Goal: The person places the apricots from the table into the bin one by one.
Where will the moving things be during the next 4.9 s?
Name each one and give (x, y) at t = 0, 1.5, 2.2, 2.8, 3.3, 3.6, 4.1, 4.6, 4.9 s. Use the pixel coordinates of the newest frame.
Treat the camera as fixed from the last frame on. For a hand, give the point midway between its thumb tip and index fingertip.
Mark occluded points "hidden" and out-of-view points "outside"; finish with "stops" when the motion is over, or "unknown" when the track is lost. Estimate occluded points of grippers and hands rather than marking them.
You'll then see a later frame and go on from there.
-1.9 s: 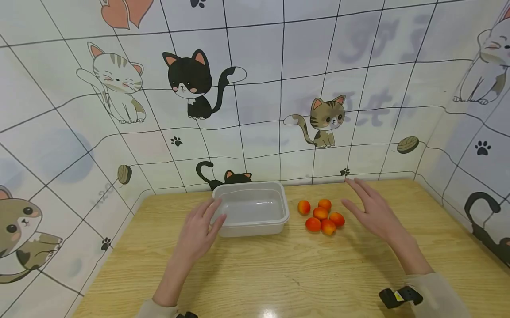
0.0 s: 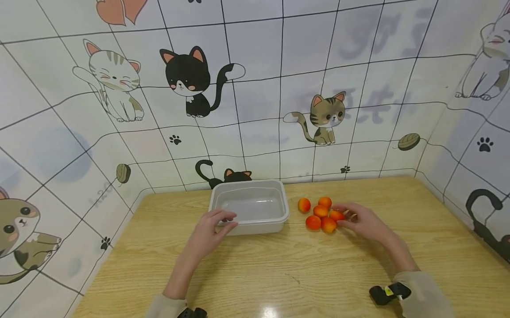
orange-red apricot: (336, 216) (337, 207) (327, 199) (318, 195) (305, 194) (297, 193) (283, 196) (271, 199) (268, 202)
right hand: (338, 215) (339, 207) (330, 200) (321, 197) (310, 194) (302, 194) (287, 198) (276, 200) (272, 204)

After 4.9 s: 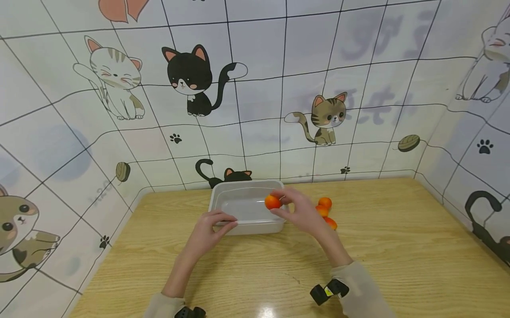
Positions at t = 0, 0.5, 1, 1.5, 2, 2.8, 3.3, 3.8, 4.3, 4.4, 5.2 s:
orange-red apricot: (273, 202) (272, 205) (261, 204) (251, 203) stops
right hand: (273, 204) (273, 207) (274, 207) (279, 206) (288, 204) (306, 203) (318, 206) (325, 210) (332, 215) (332, 216) (330, 225)

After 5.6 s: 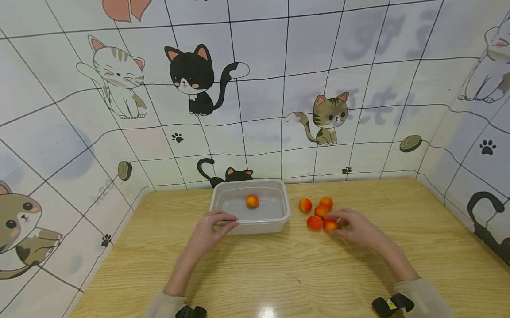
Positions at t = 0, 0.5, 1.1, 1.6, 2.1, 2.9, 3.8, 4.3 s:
orange-red apricot: (331, 226) (331, 221) (329, 213) (322, 206) (310, 202) (287, 194) (275, 205) (273, 218)
right hand: (331, 227) (333, 222) (330, 213) (322, 208) (312, 203) (289, 194) (276, 206) (276, 207)

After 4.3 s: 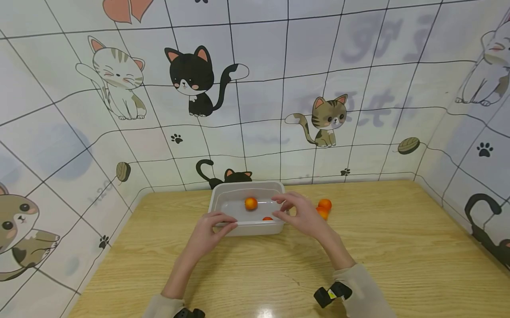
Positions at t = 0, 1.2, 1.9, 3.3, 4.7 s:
right hand: (276, 208) (296, 205) (308, 211) (314, 226) (312, 219)

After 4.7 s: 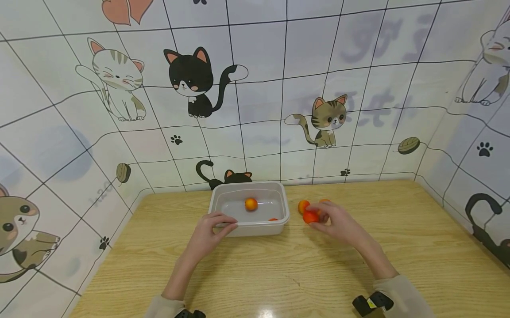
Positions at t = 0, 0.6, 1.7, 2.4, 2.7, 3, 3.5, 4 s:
orange-red apricot: (311, 216) (305, 210) (281, 201) (272, 203) (242, 219) (242, 219) hidden hidden
right hand: (312, 219) (307, 212) (283, 203) (272, 205) (272, 205) (272, 206) (279, 204) (292, 202)

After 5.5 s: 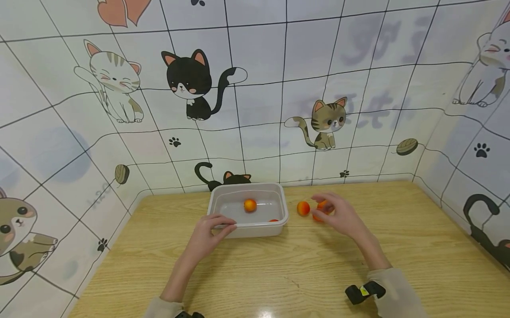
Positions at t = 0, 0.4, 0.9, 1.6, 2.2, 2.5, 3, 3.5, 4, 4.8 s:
orange-red apricot: (318, 216) (318, 216) (319, 215) (320, 218) (317, 211) (314, 207) (305, 204) (297, 203) (283, 201) (270, 217)
right hand: (315, 206) (319, 209) (320, 214) (320, 219) (318, 211) (315, 208) (308, 206) (298, 204) (284, 203) (275, 207)

